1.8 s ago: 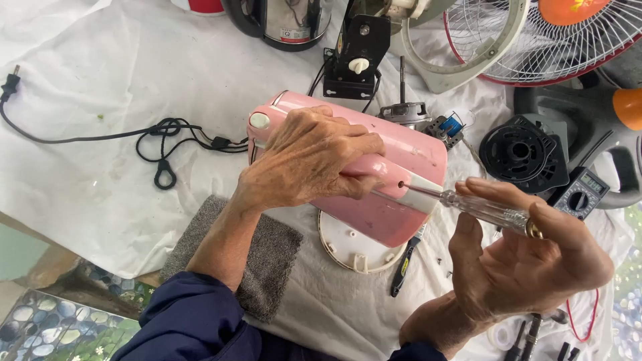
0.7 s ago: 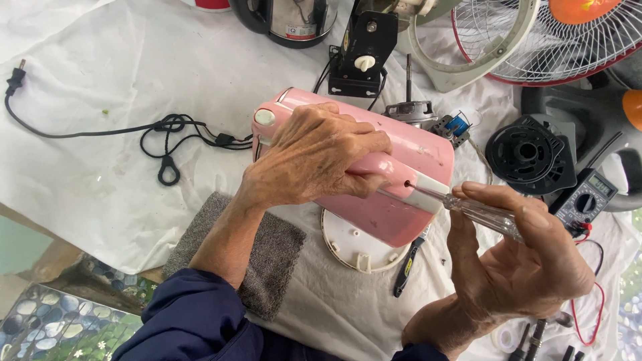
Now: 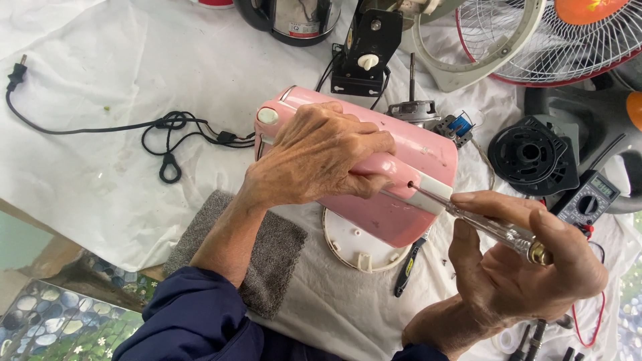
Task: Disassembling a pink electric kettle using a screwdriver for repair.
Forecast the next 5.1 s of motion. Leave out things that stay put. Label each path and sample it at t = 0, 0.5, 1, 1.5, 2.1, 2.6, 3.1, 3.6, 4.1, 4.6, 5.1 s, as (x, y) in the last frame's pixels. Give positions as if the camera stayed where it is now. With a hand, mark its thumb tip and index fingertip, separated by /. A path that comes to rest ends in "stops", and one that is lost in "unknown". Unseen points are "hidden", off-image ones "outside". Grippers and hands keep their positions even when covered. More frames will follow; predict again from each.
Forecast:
clear-handled screwdriver: (473, 219) (509, 179) (481, 203) (476, 207) (470, 208) (471, 207) (466, 211) (477, 215) (477, 216) (458, 229) (507, 193)
left hand: (383, 167)/(370, 159) (379, 166)/(375, 156) (382, 165)/(366, 161) (386, 166)/(361, 164) (381, 165)/(365, 161) (388, 166)/(363, 162) (378, 164)/(361, 162) (367, 165)/(355, 163) (371, 162)/(348, 165) (374, 161)/(355, 164) (379, 161)/(361, 163)
right hand: (464, 209)/(539, 225) (510, 178)/(612, 147) (460, 195)/(571, 204) (456, 202)/(551, 210) (460, 204)/(542, 235) (461, 204)/(558, 236) (447, 206)/(545, 236) (473, 208)/(549, 243) (480, 211)/(555, 230) (448, 223)/(498, 236) (514, 184)/(592, 164)

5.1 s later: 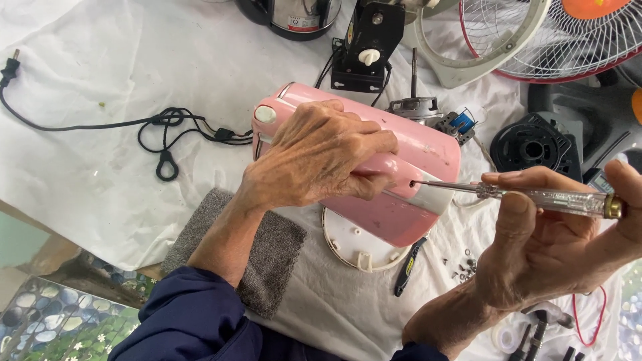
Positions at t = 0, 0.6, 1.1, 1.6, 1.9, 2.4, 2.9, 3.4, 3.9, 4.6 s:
clear-handled screwdriver: (516, 195) (519, 183) (483, 225) (514, 163) (506, 212) (495, 206) (492, 208) (484, 209) (477, 206) (476, 209)
left hand: (381, 160)/(363, 162) (378, 159)/(363, 160) (391, 162)/(360, 162) (363, 166)/(358, 161) (384, 163)/(357, 164) (389, 161)/(354, 164) (389, 165)/(357, 163) (395, 163)/(352, 163) (393, 160)/(350, 164) (391, 166)/(349, 166)
right hand: (523, 185)/(607, 166) (532, 163)/(608, 160) (471, 221)/(531, 246) (540, 150)/(606, 125) (518, 209)/(611, 219) (502, 203)/(585, 212) (497, 205)/(585, 215) (481, 205)/(571, 217) (462, 199)/(570, 235) (465, 202)/(576, 241)

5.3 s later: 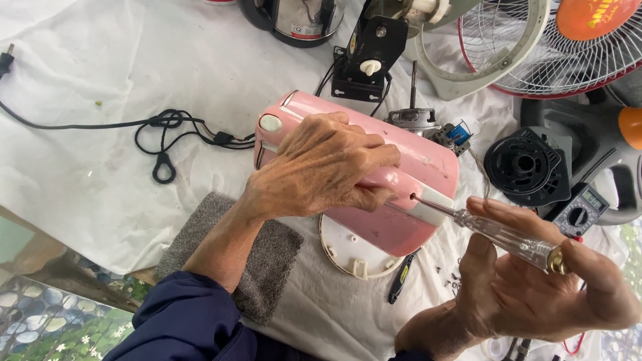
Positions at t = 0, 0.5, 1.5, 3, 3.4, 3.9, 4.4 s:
right hand: (479, 201)/(567, 256) (485, 213)/(548, 258) (490, 229)/(560, 255) (463, 225)/(566, 263) (478, 217)/(573, 255) (486, 227)/(569, 274) (491, 214)/(567, 263)

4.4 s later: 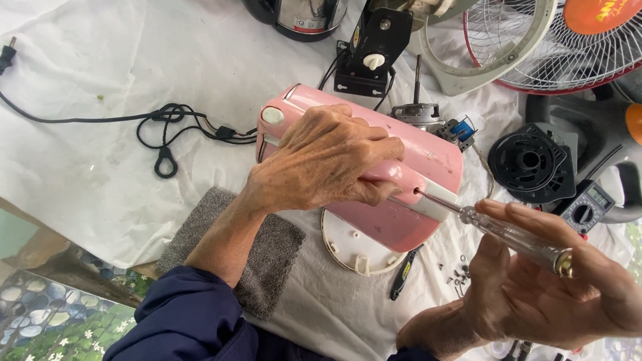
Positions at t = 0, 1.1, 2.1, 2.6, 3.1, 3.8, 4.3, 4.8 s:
clear-handled screwdriver: (490, 225) (496, 233) (499, 226) (487, 230) (510, 215) (455, 253) (481, 236) (485, 240)
left hand: (399, 170)/(362, 168) (388, 167)/(365, 167) (388, 167)/(362, 170) (394, 167)/(362, 169) (403, 171)/(362, 166) (378, 166)/(361, 167) (374, 168)/(358, 172) (379, 170)/(360, 171)
right hand: (498, 209)/(578, 259) (509, 225)/(570, 247) (508, 224)/(580, 244) (495, 228)/(538, 234) (528, 215)/(595, 210) (439, 261)/(459, 260) (478, 243)/(531, 251) (472, 245)/(532, 254)

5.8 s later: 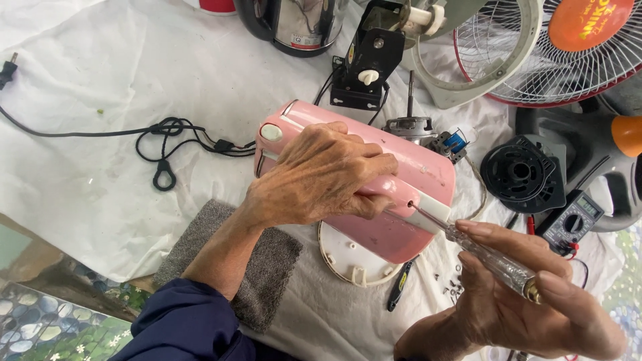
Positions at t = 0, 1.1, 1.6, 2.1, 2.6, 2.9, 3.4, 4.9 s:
left hand: (369, 184)/(358, 185) (372, 184)/(355, 182) (373, 183)/(357, 183) (379, 185)/(360, 182) (374, 182)/(356, 183) (373, 187)/(358, 183) (377, 184)/(361, 180) (386, 181)/(361, 181)
right hand: (463, 241)/(556, 289) (476, 244)/(570, 282) (473, 244)/(559, 283) (471, 244)/(563, 275) (476, 249)/(564, 283) (472, 246)/(564, 284) (470, 241)/(557, 280) (471, 245)/(562, 274)

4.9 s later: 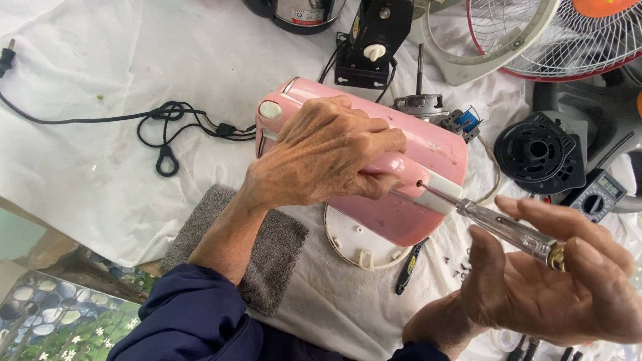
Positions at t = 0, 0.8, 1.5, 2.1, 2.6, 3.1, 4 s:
clear-handled screwdriver: (488, 218) (493, 219) (489, 219) (504, 218) (512, 226) (499, 217) (560, 249)
left hand: (391, 161)/(364, 161) (378, 163)/(363, 164) (378, 158)/(358, 165) (384, 159)/(364, 161) (380, 159)/(360, 164) (389, 159)/(360, 162) (358, 182)/(372, 164)
right hand: (484, 227)/(588, 256) (503, 210)/(581, 245) (480, 230)/(581, 247) (515, 208)/(594, 239) (519, 199)/(608, 248) (500, 208)/(589, 237) (571, 247)/outside

